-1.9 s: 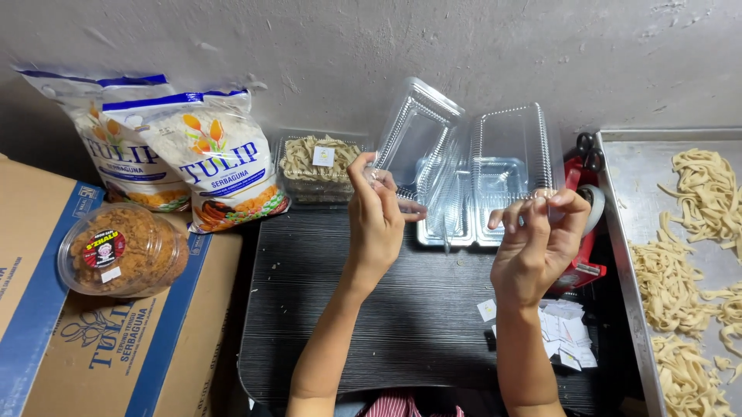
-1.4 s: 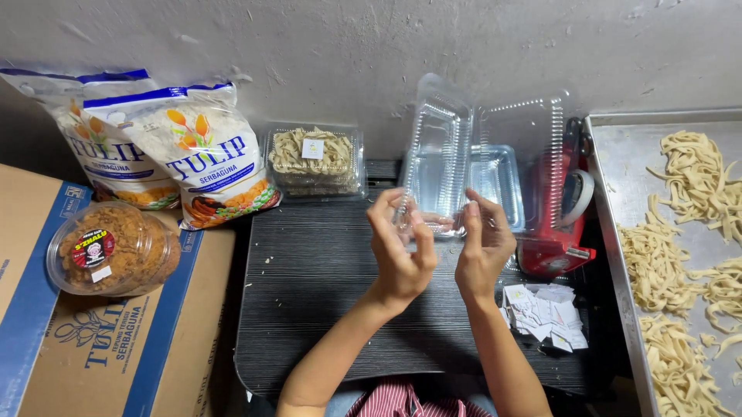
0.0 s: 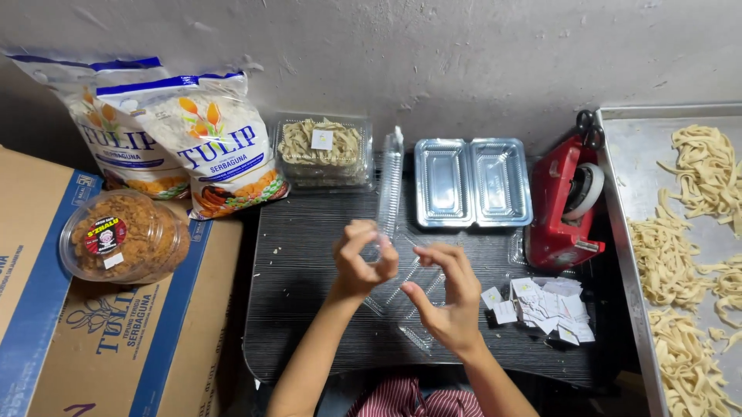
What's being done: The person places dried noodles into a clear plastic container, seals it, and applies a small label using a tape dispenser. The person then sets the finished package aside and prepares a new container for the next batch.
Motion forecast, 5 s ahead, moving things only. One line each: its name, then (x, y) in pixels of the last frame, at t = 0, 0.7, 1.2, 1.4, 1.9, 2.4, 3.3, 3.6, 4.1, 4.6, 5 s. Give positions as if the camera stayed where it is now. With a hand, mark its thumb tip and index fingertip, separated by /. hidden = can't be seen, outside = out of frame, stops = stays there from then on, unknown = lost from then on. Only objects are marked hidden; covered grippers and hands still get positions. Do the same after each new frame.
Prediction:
clear plastic clamshell container: (391, 191) (416, 215) (421, 190) (419, 197) (379, 182) (371, 181) (338, 158) (352, 159) (366, 169) (346, 172) (313, 164)
clear plastic clamshell container: (420, 295) (420, 295) (420, 295) (420, 295) (420, 295) (420, 295) (420, 295) (420, 295) (420, 295) (460, 307) (465, 204)
clear plastic clamshell container: (393, 191) (419, 216) (430, 184) (432, 185) (444, 174) (459, 166) (423, 294) (427, 293) (440, 305) (465, 324) (468, 211)
left hand: (381, 239)/(373, 238) (428, 244)/(426, 227) (422, 231)/(425, 211) (418, 230)/(410, 207) (388, 216)/(355, 193) (385, 204)/(381, 186) (326, 192)/(315, 178) (334, 195)/(322, 180) (338, 196)/(325, 180) (316, 193)/(302, 179) (294, 192)/(277, 181)
right hand: (403, 280)/(417, 249) (422, 251)/(432, 211) (423, 232)/(437, 201) (414, 228)/(429, 200) (423, 210)/(428, 182) (462, 198)/(446, 185) (423, 323)/(401, 288) (382, 317)/(402, 281) (424, 399)/(415, 331) (476, 386)/(469, 369) (539, 245)/(519, 250)

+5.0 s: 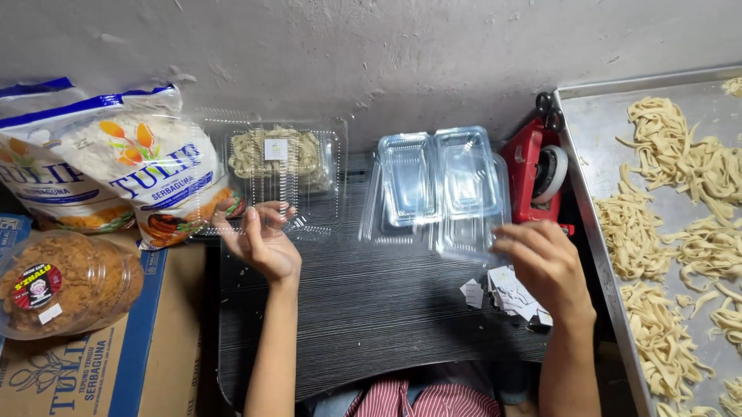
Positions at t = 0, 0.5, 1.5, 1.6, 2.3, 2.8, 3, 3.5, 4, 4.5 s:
clear plastic clamshell container: (267, 176) (312, 187) (402, 269) (405, 270) (401, 275) (407, 271) stops
clear plastic clamshell container: (429, 206) (439, 175) stops
clear plastic clamshell container: (436, 208) (438, 176) stops
left hand: (246, 211)/(226, 201) (288, 207)/(274, 195) (369, 239)/(353, 213) (365, 238)/(351, 213) (353, 235)/(348, 218) (357, 234)/(360, 233) (415, 228)/(418, 227) (628, 243)/(619, 222) (656, 239)/(656, 196) (632, 253)/(639, 216)
right hand: (509, 239)/(490, 245) (468, 224)/(457, 207) (429, 323)/(423, 303) (430, 325)/(425, 305) (428, 331)/(423, 309) (506, 290)/(510, 272) (641, 243)/(656, 228) outside (646, 137)/(685, 88) (696, 158)/(696, 142)

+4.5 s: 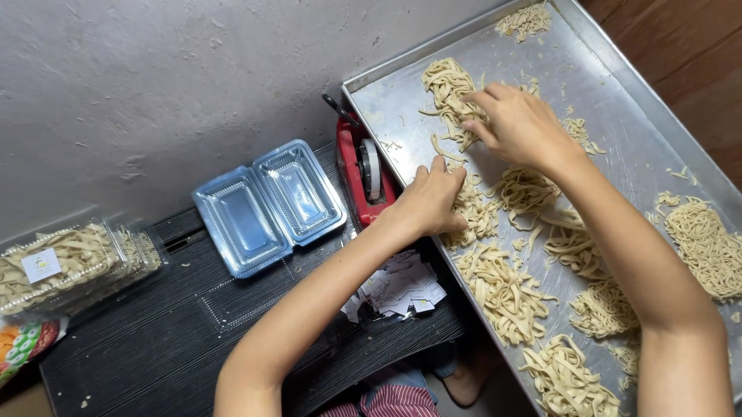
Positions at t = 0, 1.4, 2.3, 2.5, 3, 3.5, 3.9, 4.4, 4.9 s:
clear plastic clamshell container: (257, 319) (257, 319) (252, 332) (264, 324) (262, 322) (224, 334) stops
small bunch of dried noodles: hidden (484, 174) (282, 356) (297, 335) (304, 321) (283, 317) stops
small white paper label: (351, 308) (351, 308) (351, 308) (351, 308) (351, 308) (347, 314) (354, 315) (364, 362) (363, 371)
left hand: (459, 224)/(455, 184) (450, 213)/(455, 198) (299, 371)/(288, 352) (314, 351)/(304, 326) (320, 331)/(305, 305) (363, 356)/(351, 334) (385, 358)/(352, 316) (359, 372)/(364, 369) (387, 316)/(371, 285)
right hand: (467, 122)/(466, 103) (479, 162)/(482, 151) (304, 348)/(300, 340) (325, 332)/(325, 318) (444, 176)/(436, 169) (477, 163)/(477, 159) (476, 168)/(473, 167) (472, 176)/(470, 171) (477, 173)/(476, 168)

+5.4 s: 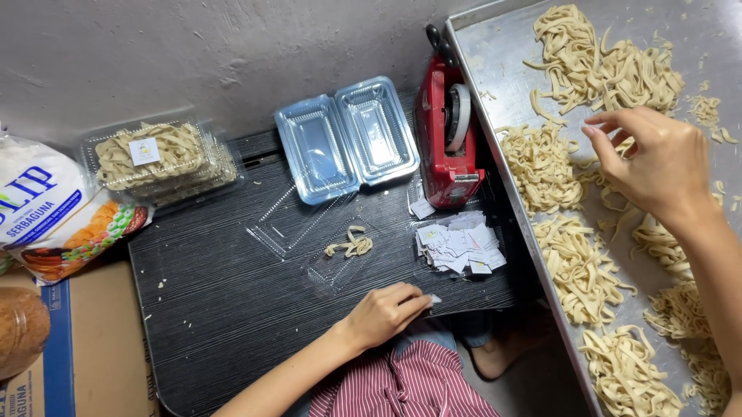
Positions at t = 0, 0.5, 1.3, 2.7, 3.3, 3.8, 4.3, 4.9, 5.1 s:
clear plastic clamshell container: (313, 236) (318, 234) (355, 232) stops
small bunch of dried noodles: (351, 243) (350, 238) (371, 248) (377, 254) stops
small bunch of dried noodles: hidden hidden hidden (526, 158) (606, 127) (420, 207) (360, 240) (353, 238) (334, 245)
left hand: (426, 307)/(430, 300) (395, 260)/(381, 238) (397, 284)/(388, 259) (360, 267)/(368, 244) (366, 261)/(369, 245) (408, 254)/(387, 223) (342, 237)/(343, 229) (342, 257)/(339, 255) (343, 260)/(321, 258)
right hand: (589, 130)/(587, 126) (543, 171)/(536, 138) (567, 132)/(561, 132) (518, 178)/(517, 140) (606, 137)/(595, 112) (417, 213)/(406, 198) (351, 249)/(358, 240) (342, 237)/(340, 235) (325, 241)/(333, 236)

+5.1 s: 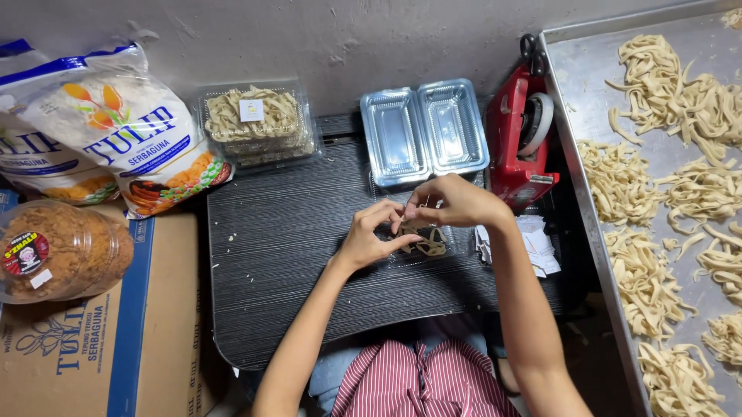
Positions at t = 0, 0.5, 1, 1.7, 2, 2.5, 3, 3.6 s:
left hand: (418, 236)/(396, 232) (410, 226)/(409, 221) (410, 224)/(410, 215) (418, 236)/(415, 217) (416, 228)/(418, 221) (416, 227)/(420, 215) (410, 228)/(412, 223) (416, 230)/(410, 220)
right hand: (408, 213)/(411, 212) (411, 237)/(409, 217) (417, 226)/(413, 215) (429, 222)/(423, 214) (424, 229)/(422, 220) (426, 226)/(424, 220) (436, 224)/(429, 208) (433, 223)/(433, 202)

